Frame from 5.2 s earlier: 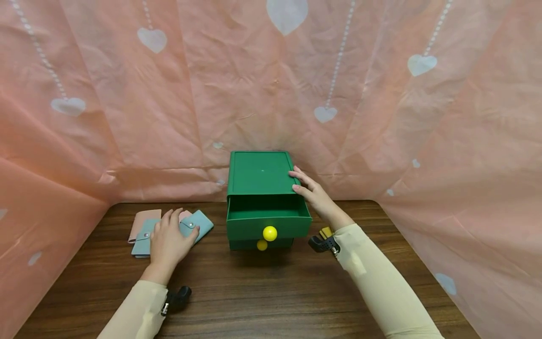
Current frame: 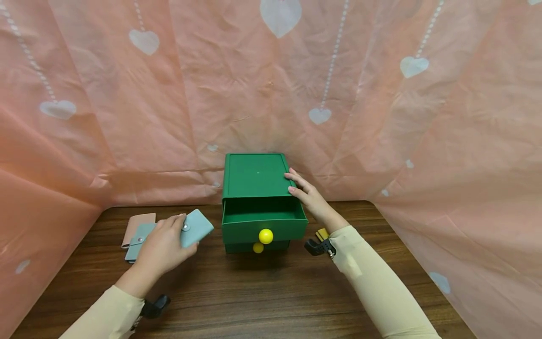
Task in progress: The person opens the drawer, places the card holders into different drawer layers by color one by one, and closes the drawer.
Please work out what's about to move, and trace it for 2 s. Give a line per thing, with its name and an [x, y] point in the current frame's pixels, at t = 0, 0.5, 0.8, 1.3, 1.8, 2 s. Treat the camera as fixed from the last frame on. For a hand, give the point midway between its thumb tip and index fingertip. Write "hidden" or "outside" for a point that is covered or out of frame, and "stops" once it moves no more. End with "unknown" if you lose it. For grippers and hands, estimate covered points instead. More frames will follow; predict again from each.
light blue card holder: [193, 229] [194, 219] [195, 213] [197, 202] [203, 197] [206, 196]
left hand: [195, 228] [196, 217] [196, 212] [199, 202] [206, 196] [210, 194]

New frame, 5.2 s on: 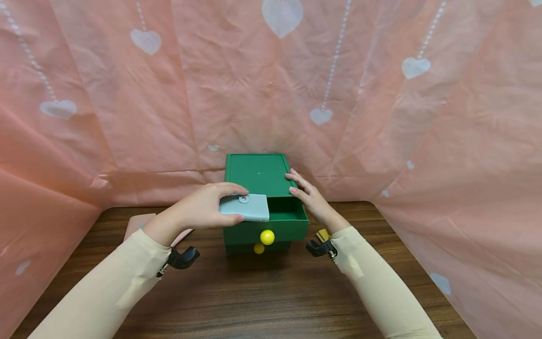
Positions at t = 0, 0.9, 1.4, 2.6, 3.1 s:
light blue card holder: [245, 207] [253, 215] stops
left hand: [252, 205] [254, 206] [250, 205] [235, 208] [223, 208]

